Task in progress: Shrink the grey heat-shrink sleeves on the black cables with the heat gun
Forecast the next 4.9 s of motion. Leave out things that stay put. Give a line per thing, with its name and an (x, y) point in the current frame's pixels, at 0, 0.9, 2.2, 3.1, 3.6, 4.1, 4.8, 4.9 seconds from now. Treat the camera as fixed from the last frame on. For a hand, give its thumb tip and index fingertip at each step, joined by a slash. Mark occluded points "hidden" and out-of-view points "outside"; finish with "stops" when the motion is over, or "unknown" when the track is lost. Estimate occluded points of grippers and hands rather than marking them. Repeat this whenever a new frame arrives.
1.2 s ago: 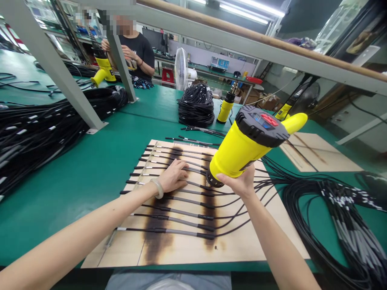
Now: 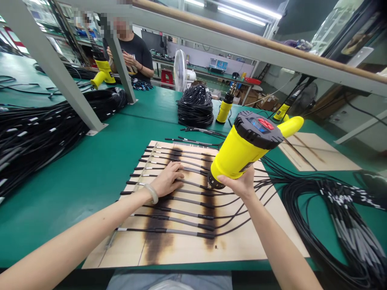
yellow heat gun: (243, 148) (240, 151) (248, 156) (246, 153) (244, 156) (233, 142) (243, 154) (244, 152)
left hand: (183, 182)/(184, 181) (184, 177)/(187, 176) (183, 189)/(184, 190) (182, 186)/(182, 187) (179, 185)/(179, 186) (177, 187)/(178, 186) (179, 191)/(181, 190) (180, 191)/(182, 191)
right hand: (216, 176)/(230, 154) (213, 181)/(224, 164) (221, 185)/(231, 168) (220, 185)/(231, 165) (219, 184)/(229, 162) (213, 170)/(230, 149) (218, 183)/(229, 164) (219, 184)/(230, 166)

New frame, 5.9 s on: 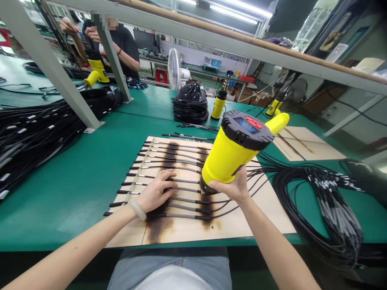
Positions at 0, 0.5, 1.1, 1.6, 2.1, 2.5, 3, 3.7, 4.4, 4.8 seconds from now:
yellow heat gun: (232, 151) (238, 153) (237, 154) (238, 152) (238, 150) (240, 154) (240, 153) (239, 158) (239, 158) (232, 158)
left hand: (175, 188)/(178, 188) (176, 190)/(178, 190) (175, 190)/(177, 191) (177, 192)/(179, 192) (178, 192)/(181, 192) (178, 191)/(181, 192) (177, 191)/(180, 192) (175, 196)/(178, 197) (167, 202)/(171, 202) (169, 200)/(173, 200)
right hand: (211, 182)/(223, 160) (214, 182)/(224, 164) (214, 183)/(226, 157) (214, 183)/(225, 164) (215, 183)/(226, 161) (215, 184)/(226, 164) (216, 183)/(226, 161) (210, 197)/(221, 169) (214, 198)/(225, 174) (206, 197)/(220, 172)

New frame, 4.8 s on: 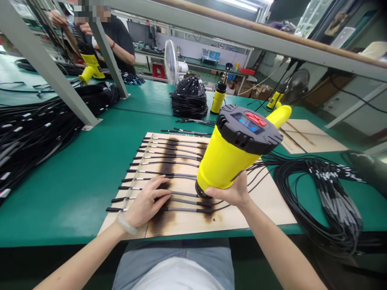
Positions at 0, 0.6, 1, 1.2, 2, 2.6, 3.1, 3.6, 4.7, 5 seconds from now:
yellow heat gun: (231, 150) (237, 149) (240, 154) (239, 151) (239, 149) (239, 149) (240, 160) (235, 159) (250, 161) (248, 161)
left hand: (169, 195)/(173, 195) (168, 195)/(173, 195) (170, 195)/(175, 194) (169, 194)/(174, 194) (172, 193)/(176, 192) (175, 193)/(178, 193) (174, 190)/(177, 190) (157, 200)/(162, 200) (153, 206)/(159, 203) (152, 209)/(160, 208)
right hand: (206, 190)/(219, 165) (212, 188)/(219, 171) (213, 190)/(221, 171) (213, 189)/(220, 173) (213, 187)/(221, 170) (213, 188)/(221, 172) (207, 203)/(214, 189) (207, 206)/(214, 187) (216, 200)/(225, 180) (215, 200)/(225, 181)

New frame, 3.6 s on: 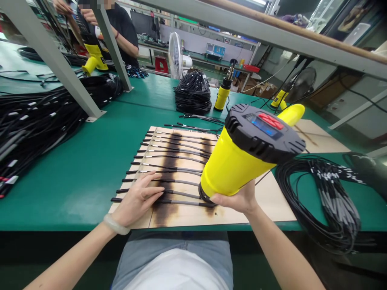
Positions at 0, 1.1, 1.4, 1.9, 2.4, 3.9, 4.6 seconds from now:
yellow heat gun: (241, 154) (255, 156) (253, 156) (251, 156) (255, 151) (263, 158) (269, 165)
left hand: (160, 192)/(165, 192) (156, 198)/(161, 195) (155, 200)/(163, 200) (160, 201)/(166, 201) (162, 200)/(169, 199) (172, 195)/(177, 196) (173, 199)/(177, 198)
right hand: (211, 198)/(219, 180) (220, 193)/(230, 174) (219, 193)/(229, 175) (218, 193)/(228, 175) (220, 194)/(230, 177) (224, 197)/(233, 181) (227, 209)/(238, 187)

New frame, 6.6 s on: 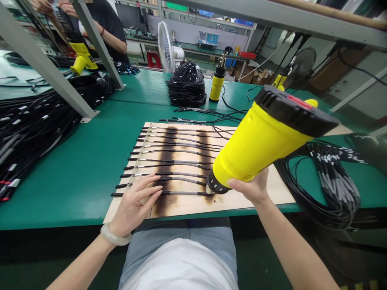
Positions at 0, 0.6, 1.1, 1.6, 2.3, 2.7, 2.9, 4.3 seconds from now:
yellow heat gun: (262, 140) (271, 140) (266, 140) (261, 144) (259, 146) (269, 141) (271, 139) (260, 148)
left hand: (158, 192)/(166, 189) (163, 195)/(167, 191) (159, 194)/(163, 189) (159, 194)/(162, 190) (163, 193)/(167, 191) (159, 197)/(165, 193) (156, 203)/(161, 198) (155, 203)/(160, 199)
right hand: (225, 182)/(240, 153) (237, 182)/(253, 155) (235, 183)/(249, 152) (234, 183)/(244, 156) (232, 184)/(242, 157) (234, 181)/(245, 161) (234, 178)/(246, 155) (227, 189)/(237, 157)

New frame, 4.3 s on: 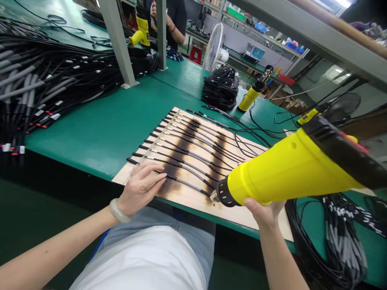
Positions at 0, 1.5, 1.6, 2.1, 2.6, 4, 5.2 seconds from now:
yellow heat gun: (293, 168) (288, 145) (288, 141) (278, 134) (280, 128) (315, 141) (293, 162)
left hand: (163, 179)/(169, 178) (174, 173)/(183, 171) (174, 173)/(183, 171) (174, 171)/(183, 169) (176, 170)/(185, 169) (182, 168)/(183, 170) (172, 185)/(178, 184)
right hand: (242, 194)/(261, 168) (260, 177)/(281, 151) (260, 175)/(283, 151) (253, 163)/(274, 142) (253, 151)/(274, 134) (266, 173)/(292, 150) (244, 194)/(255, 188)

